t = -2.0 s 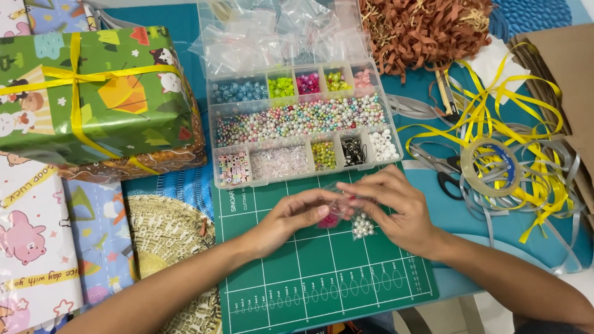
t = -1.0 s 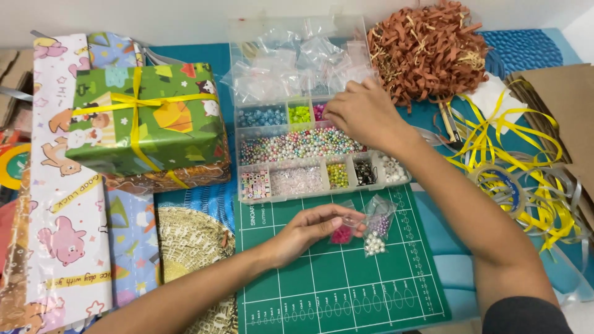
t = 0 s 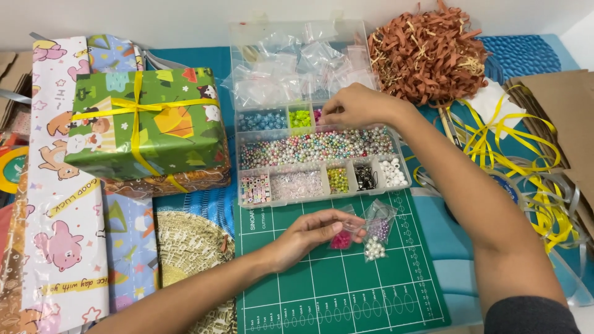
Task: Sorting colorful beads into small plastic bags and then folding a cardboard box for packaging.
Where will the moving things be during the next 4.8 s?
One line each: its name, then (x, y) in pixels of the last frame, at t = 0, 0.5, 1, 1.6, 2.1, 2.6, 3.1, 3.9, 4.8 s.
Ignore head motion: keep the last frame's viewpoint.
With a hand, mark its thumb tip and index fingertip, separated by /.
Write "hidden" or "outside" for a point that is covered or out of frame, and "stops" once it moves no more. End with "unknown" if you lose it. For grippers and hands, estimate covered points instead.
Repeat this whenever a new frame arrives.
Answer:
small plastic bag of pink beads: (343, 235) (344, 235) (343, 234) (344, 237) (345, 234) (350, 234) (364, 227) stops
left hand: (342, 223)/(362, 219) (341, 225)/(362, 221) (342, 224)/(360, 218) (346, 227)/(362, 221) (344, 227)/(358, 221) (361, 251)/(364, 225) (339, 226)/(346, 214) (367, 179)/(378, 171) (326, 55)/(311, 40)
right hand: (322, 122)/(321, 126) (324, 132)/(324, 129) (349, 188)/(347, 177) (359, 225)/(355, 222) (360, 222)/(353, 209) (367, 223)/(371, 207) (371, 209)/(365, 195) (422, 168)/(411, 169) (428, 162)/(418, 165)

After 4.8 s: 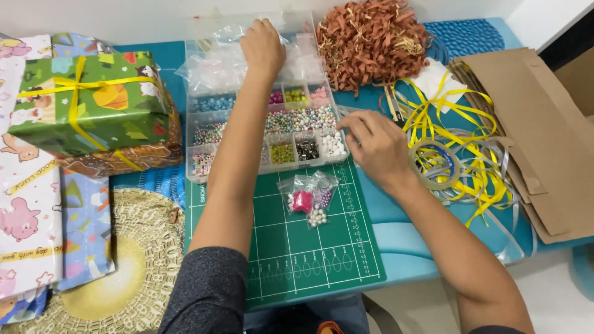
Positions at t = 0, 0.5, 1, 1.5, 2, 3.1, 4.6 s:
small plastic bag for blue beads: hidden hidden hidden (279, 229) (278, 239) (278, 235) (269, 216)
right hand: (353, 126)/(342, 128) (346, 130)/(340, 130) (332, 134)/(335, 119) (281, 233)/(281, 224) (282, 242)/(280, 250) (280, 236)/(279, 218) (286, 206)/(278, 203)

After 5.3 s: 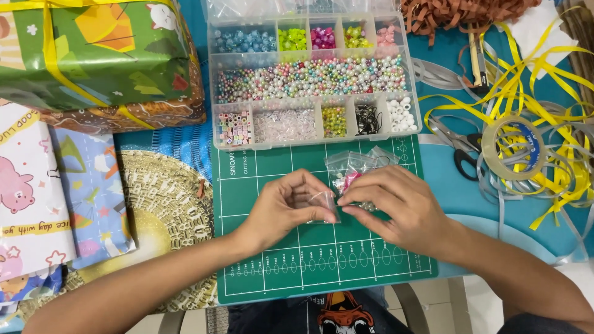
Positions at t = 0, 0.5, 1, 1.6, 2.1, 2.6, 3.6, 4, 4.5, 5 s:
small plastic bag for blue beads: (324, 206) (328, 213) (319, 203) (319, 212) (324, 220) (321, 219) (322, 204) stops
left hand: (339, 223)/(334, 196) (335, 208)/(333, 210) (327, 194)/(332, 193) (341, 214)/(343, 205) (330, 209)/(346, 192) (333, 224)/(347, 199) (319, 198)/(348, 184) stops
right hand: (345, 205)/(343, 201) (344, 207)/(341, 204) (335, 221)/(334, 203) (325, 224)/(319, 203) (335, 210)/(337, 206) (335, 220)/(335, 217) (254, 46)/(236, 50) (240, 52)/(245, 49) (250, 54)/(257, 50) (252, 57)/(254, 54)

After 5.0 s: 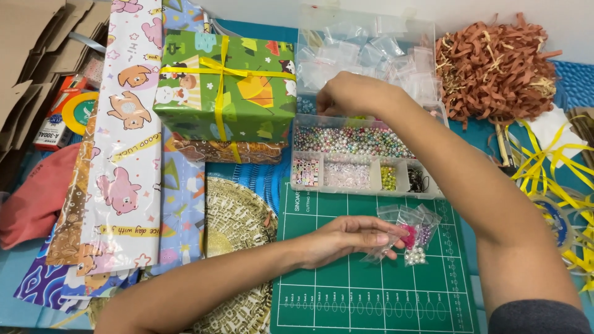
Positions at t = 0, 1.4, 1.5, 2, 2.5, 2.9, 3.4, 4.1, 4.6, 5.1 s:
right hand: (325, 119)/(325, 117) (320, 118)/(315, 116) (318, 118)/(318, 114) (311, 139)/(306, 141) (328, 102)/(310, 98) (336, 104)/(311, 99) (337, 106)/(314, 102) (317, 109)/(321, 115) (321, 114)/(321, 118) (323, 109)/(322, 116)

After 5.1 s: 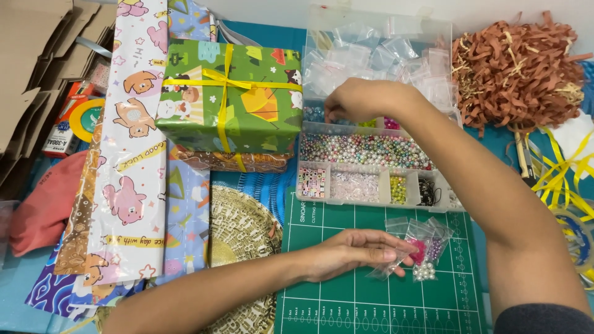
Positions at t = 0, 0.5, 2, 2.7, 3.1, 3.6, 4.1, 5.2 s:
handful of blue beads: hidden (341, 120) (415, 246) (400, 254) (391, 264) (390, 265) (392, 263) (391, 259)
right hand: (332, 117)/(330, 123) (346, 138)/(335, 127) (413, 249)/(405, 240) (414, 246)/(404, 236) (418, 244)/(400, 237) (413, 238)/(403, 234) (407, 246)/(391, 236) (376, 158)/(367, 144)

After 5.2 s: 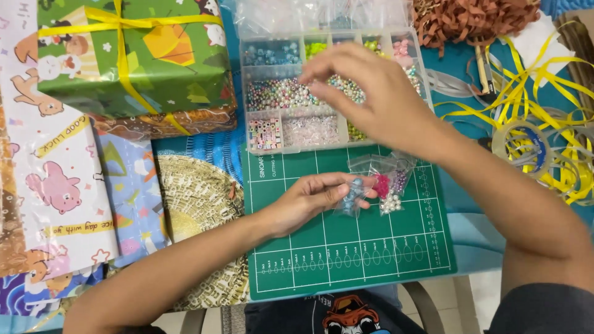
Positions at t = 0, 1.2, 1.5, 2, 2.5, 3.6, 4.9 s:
small plastic bag for blue beads: (352, 197) (363, 191) (363, 190) (355, 198) (404, 166) (410, 169) (430, 180)
handful of blue beads: (352, 198) (363, 195) (362, 193) (354, 201) (401, 170) (410, 176) (431, 184)
left hand: (348, 190)/(372, 181) (361, 212)/(380, 191) (360, 206)/(379, 189) (349, 182)/(368, 181) (346, 183)/(371, 187) (346, 185)/(364, 190) (352, 269)/(349, 228)
right hand: (314, 90)/(304, 77) (372, 190)/(372, 182) (373, 189)/(370, 180) (369, 181)/(363, 182) (417, 156)/(417, 150) (420, 154)/(415, 145) (402, 234)/(414, 188)

